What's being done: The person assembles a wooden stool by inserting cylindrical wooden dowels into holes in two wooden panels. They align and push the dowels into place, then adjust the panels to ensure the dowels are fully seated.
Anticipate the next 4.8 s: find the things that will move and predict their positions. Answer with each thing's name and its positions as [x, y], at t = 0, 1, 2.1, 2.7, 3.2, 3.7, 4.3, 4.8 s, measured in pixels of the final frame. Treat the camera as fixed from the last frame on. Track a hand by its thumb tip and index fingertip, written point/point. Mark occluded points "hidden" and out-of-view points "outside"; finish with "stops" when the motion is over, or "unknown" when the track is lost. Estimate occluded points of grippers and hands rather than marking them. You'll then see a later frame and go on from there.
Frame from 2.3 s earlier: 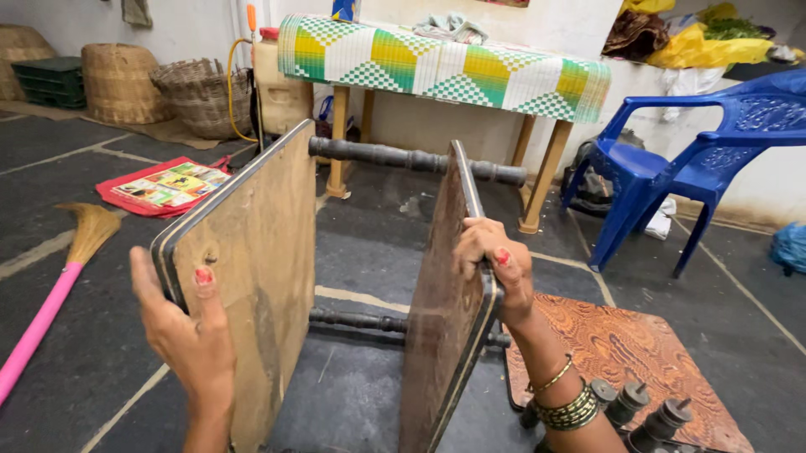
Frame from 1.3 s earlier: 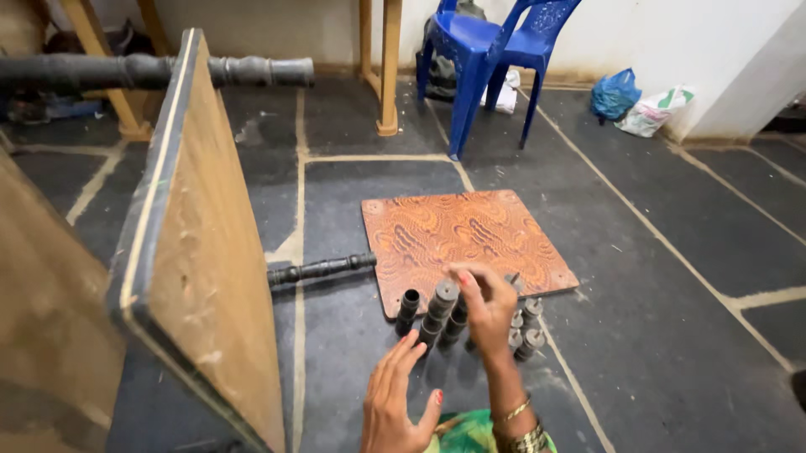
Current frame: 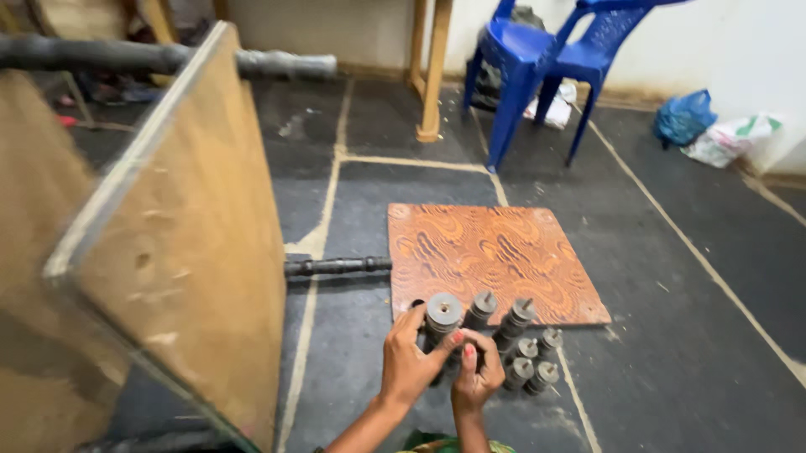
dark turned wooden dowel wrapped with string: [441, 330] [141, 400] outside outside outside outside outside outside
tan wooden panel with black edging: [50, 264] [50, 264] [46, 207] [54, 216] [55, 216] [62, 213] [59, 214] [55, 217]
left hand: [462, 334]/[439, 312] [10, 443]/[18, 373] outside outside outside outside outside outside
right hand: [470, 343]/[470, 333] [210, 425]/[244, 354] outside outside outside outside outside outside

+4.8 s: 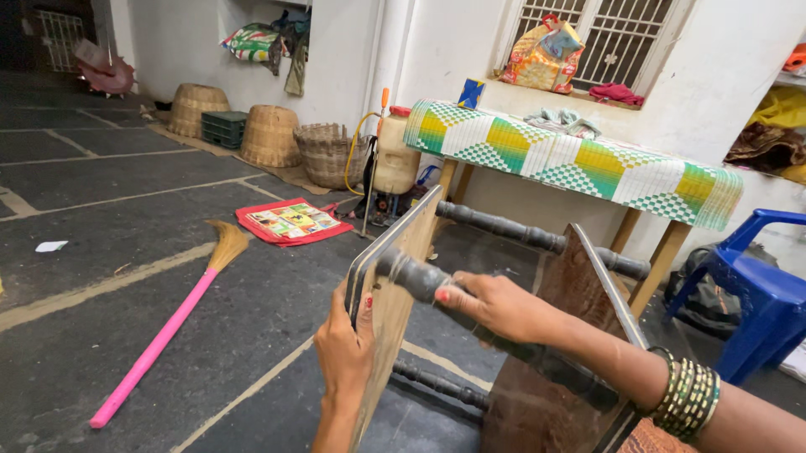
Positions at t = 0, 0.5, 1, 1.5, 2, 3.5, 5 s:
tan wooden panel with black edging: [393, 306] [394, 308] [389, 314] [386, 326] [386, 324] [404, 323] [394, 318]
left hand: [367, 295]/[353, 276] [369, 296]/[353, 276] [349, 302]/[350, 269] [351, 281]/[358, 274] [350, 276]/[358, 271] [376, 282]/[356, 285] [367, 281]/[351, 278]
right hand: [440, 293]/[451, 301] [440, 299]/[463, 307] [440, 294]/[462, 302] [441, 301]/[468, 300] [439, 303]/[471, 298] [448, 301]/[465, 309] [441, 327]/[474, 312]

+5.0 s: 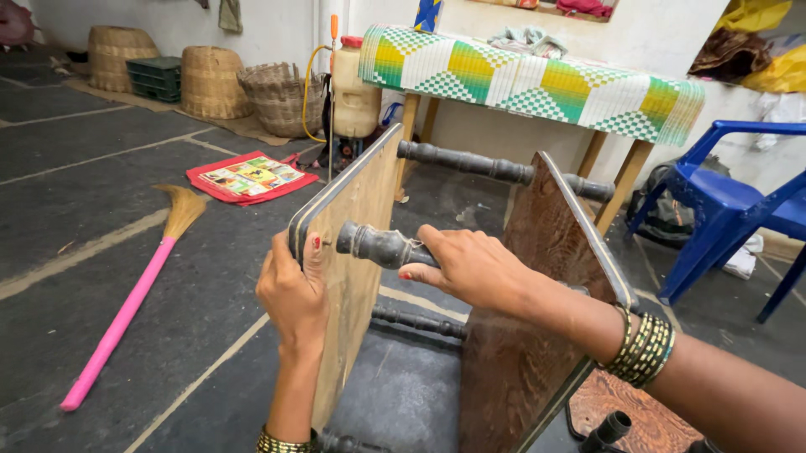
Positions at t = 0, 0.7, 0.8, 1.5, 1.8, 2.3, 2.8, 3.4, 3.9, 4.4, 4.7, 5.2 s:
dark turned wooden dowel wrapped with string: [460, 269] [448, 270] [448, 270] [448, 273] [446, 274] [444, 275] [445, 267] [437, 273] [441, 270] [432, 274] [435, 276] [420, 272]
tan wooden panel with black edging: [350, 271] [345, 268] [344, 269] [349, 268] [346, 268] [347, 265] [347, 266] [357, 256] stops
right hand: [402, 274]/[436, 254] [388, 279]/[421, 252] [387, 278]/[421, 253] [387, 277]/[416, 243] [394, 290]/[410, 243] [389, 270]/[410, 262] [385, 283]/[405, 240] [382, 293]/[401, 244] [383, 279]/[403, 252] [367, 275]/[404, 251] [375, 286]/[395, 245] [369, 265]/[394, 261]

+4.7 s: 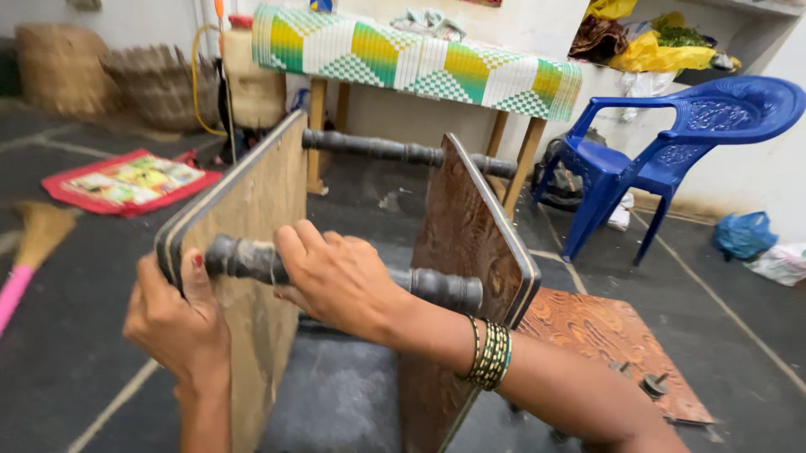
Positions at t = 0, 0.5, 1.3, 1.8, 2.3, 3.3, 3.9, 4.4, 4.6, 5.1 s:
tan wooden panel with black edging: [254, 267] [251, 271] [251, 275] [252, 276] [251, 276] [259, 282] [255, 281] [252, 279] stops
right hand: [278, 296]/[295, 248] [267, 275]/[299, 264] [357, 304]/[367, 249] [385, 300]/[400, 259] [373, 300]/[390, 259] [333, 316]/[354, 258] [337, 289]/[334, 262] [317, 268]/[313, 254] [320, 271]/[318, 261] [306, 273]/[300, 249]

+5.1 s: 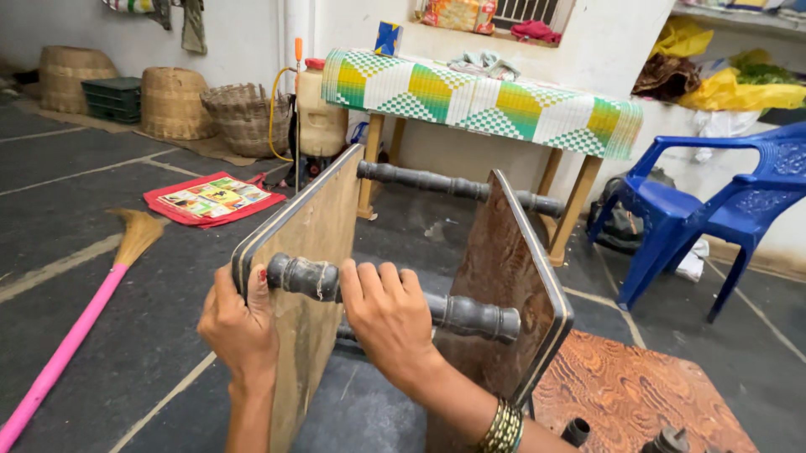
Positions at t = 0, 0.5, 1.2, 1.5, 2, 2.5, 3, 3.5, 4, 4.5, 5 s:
dark turned wooden dowel wrapped with string: [393, 298] [398, 297] [404, 297] [410, 298] [393, 291] [371, 295] stops
tan wooden panel with black edging: [306, 289] [312, 282] [312, 277] [310, 278] [313, 279] [312, 289] [313, 307] stops
left hand: [263, 264]/[246, 269] [266, 263]/[244, 268] [265, 262]/[245, 265] [265, 262]/[246, 263] [264, 262]/[241, 273] [274, 343]/[243, 326] outside outside outside outside outside
right hand: [356, 287]/[353, 265] [366, 292]/[367, 286] [360, 273]/[358, 276] [367, 283]/[358, 274] [358, 290]/[357, 275] [444, 413]/[445, 387] [584, 436]/[586, 429] [607, 447]/[608, 442] [657, 445]/[660, 442] [661, 448]/[661, 446] outside

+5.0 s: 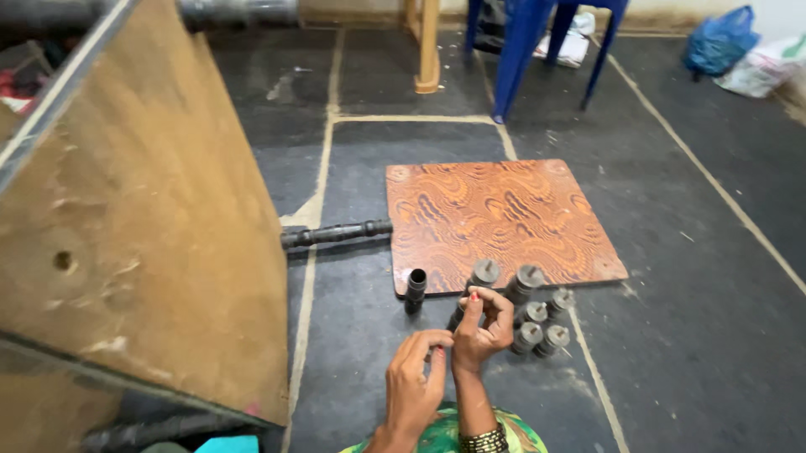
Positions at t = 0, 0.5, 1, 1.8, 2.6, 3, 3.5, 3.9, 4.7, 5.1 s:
dark turned wooden dowel with screw tip: [476, 287] [476, 287] [476, 289] [448, 311] [405, 336] [401, 301] [505, 230] [449, 241] [433, 235] [425, 223]
left hand: [437, 352]/[444, 343] [471, 307]/[461, 286] [496, 293]/[475, 264] [466, 302]/[440, 274] [305, 386]/[302, 302] [171, 444]/[186, 327] [13, 380]/outside [22, 326]/outside [35, 300]/[17, 210] [18, 301]/[3, 210]
right hand: [479, 295]/[483, 292] [529, 303]/[535, 301] [531, 302]/[535, 300] [515, 309]/[520, 305] [358, 396]/[366, 322] [417, 364]/[368, 319] [501, 278]/[470, 229] [431, 285]/[412, 229] [397, 277]/[386, 220] [382, 266]/[369, 212]

